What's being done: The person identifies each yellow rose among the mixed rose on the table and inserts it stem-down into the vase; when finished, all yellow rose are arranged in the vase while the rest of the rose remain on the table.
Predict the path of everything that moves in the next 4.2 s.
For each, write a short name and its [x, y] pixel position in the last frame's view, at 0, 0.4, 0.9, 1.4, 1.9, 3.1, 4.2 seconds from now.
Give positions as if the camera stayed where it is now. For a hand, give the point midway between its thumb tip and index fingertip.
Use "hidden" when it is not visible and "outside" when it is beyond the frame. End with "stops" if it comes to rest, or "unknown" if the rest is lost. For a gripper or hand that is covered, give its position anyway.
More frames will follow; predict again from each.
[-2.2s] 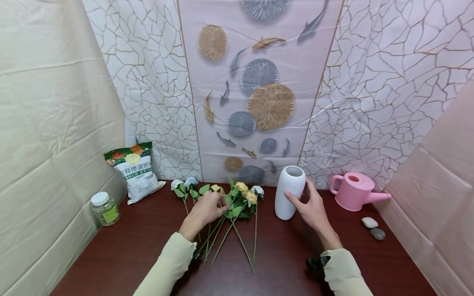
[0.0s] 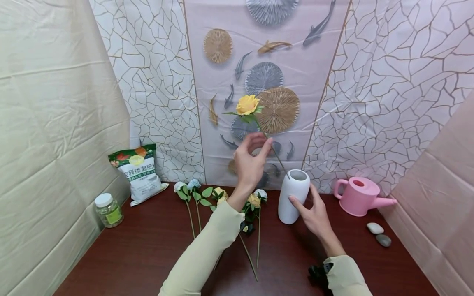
yellow rose: [263, 133] [282, 138] [298, 154] [301, 170] [306, 172] stops
yellow rose: [241, 237] [241, 237] [241, 237] [241, 237] [241, 237] [241, 237] [238, 224]
left hand: [273, 139] [289, 141] [301, 161] [301, 167] [290, 170] [233, 215] [240, 221]

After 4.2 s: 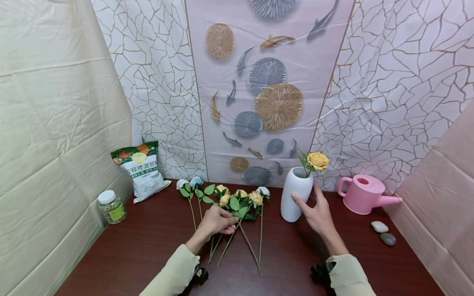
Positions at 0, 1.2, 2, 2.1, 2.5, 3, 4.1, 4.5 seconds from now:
yellow rose: [239, 225] [242, 209] [249, 169] [252, 164] [262, 145] [278, 144] [294, 163] [299, 162]
left hand: [242, 219] [245, 201] [253, 166] [256, 162] [265, 145] [279, 141] [298, 161] [299, 163]

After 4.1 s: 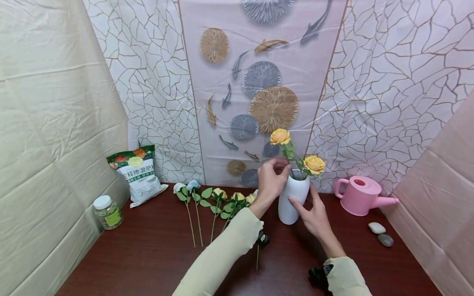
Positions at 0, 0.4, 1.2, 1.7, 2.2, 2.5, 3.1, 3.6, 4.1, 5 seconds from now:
yellow rose: [215, 219] [215, 219] [215, 219] [215, 219] [215, 219] [215, 219] [212, 221] [213, 215] [218, 205] [217, 175]
left hand: [294, 163] [295, 165] [253, 181] [224, 195] [220, 206] [220, 209] [222, 212] [223, 206] [225, 198] [231, 175]

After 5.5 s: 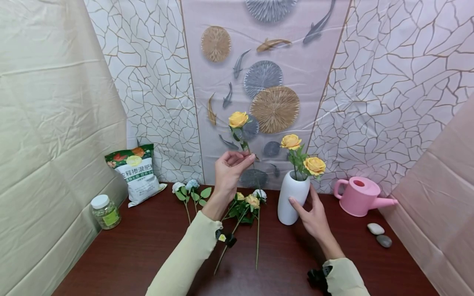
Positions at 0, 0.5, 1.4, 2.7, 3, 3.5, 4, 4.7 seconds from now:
yellow rose: [250, 152] [263, 137] [274, 150] [288, 167] [288, 164] [294, 162] stops
left hand: [252, 157] [264, 135] [279, 148] [292, 166] [289, 165] [297, 162] [296, 163] [260, 180]

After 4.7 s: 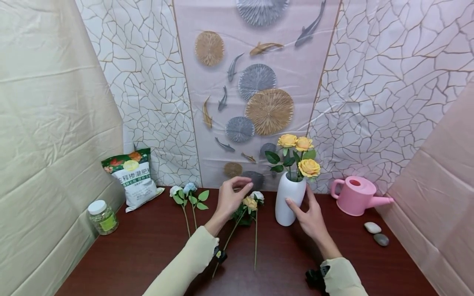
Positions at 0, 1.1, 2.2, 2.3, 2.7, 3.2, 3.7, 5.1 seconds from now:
yellow rose: [238, 224] [233, 226] [236, 219] [236, 217] [239, 208] [243, 185] [253, 155] [280, 156]
left hand: [256, 182] [240, 226] [242, 220] [243, 218] [245, 208] [250, 186] [261, 157] [284, 157]

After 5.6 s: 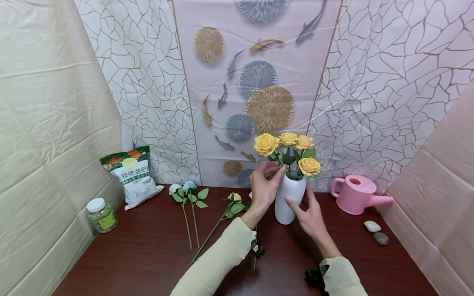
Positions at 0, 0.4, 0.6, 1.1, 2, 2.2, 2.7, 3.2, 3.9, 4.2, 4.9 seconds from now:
yellow rose: [281, 165] [281, 165] [284, 167] [288, 170] stops
yellow rose: [222, 218] [222, 218] [222, 218] [222, 218] [222, 218] [222, 218] [222, 218] [222, 218] [220, 220] [222, 217] [227, 203]
left hand: [287, 166] [288, 169] [288, 168] [292, 166] [261, 179] [243, 187] [229, 206] [229, 214] [227, 215] [231, 211] [232, 197]

